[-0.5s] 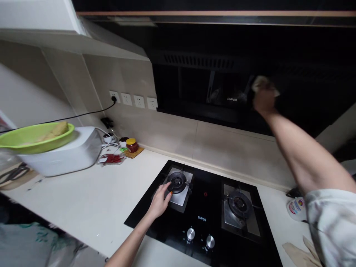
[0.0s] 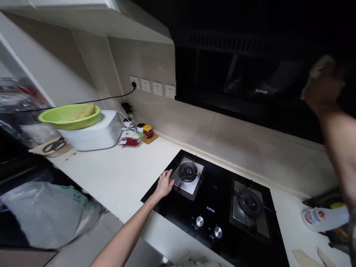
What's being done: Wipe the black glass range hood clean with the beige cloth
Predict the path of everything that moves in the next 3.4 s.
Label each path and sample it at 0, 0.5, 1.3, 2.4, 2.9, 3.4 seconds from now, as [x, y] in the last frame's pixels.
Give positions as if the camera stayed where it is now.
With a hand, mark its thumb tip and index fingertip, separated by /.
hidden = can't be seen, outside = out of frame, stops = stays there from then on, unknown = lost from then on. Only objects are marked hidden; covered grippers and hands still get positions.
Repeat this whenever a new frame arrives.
beige cleaning cloth: hidden [265, 72] [334, 91] hidden [278, 48] hidden
left hand: [172, 179]/[172, 170] [180, 165]/[180, 155] [175, 165]/[177, 154] [171, 167]/[174, 161] [186, 166]/[190, 161] [179, 167]/[182, 163]

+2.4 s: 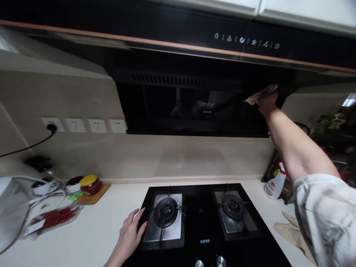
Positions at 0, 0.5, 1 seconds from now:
left hand: [142, 219]/[145, 209] [163, 207]/[166, 197] [154, 213]/[156, 206]

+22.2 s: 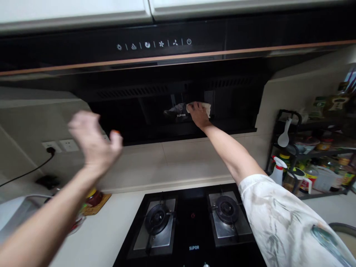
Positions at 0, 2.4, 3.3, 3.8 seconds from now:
beige cleaning cloth: [199, 108] [235, 89] [243, 83] [240, 83]
left hand: [135, 141]/[125, 125] [167, 135]/[160, 120] [170, 127]/[156, 114] [171, 125]/[155, 114]
right hand: [192, 109]/[188, 106] [228, 93]/[234, 82] [246, 79]/[245, 73] [246, 76]/[245, 73]

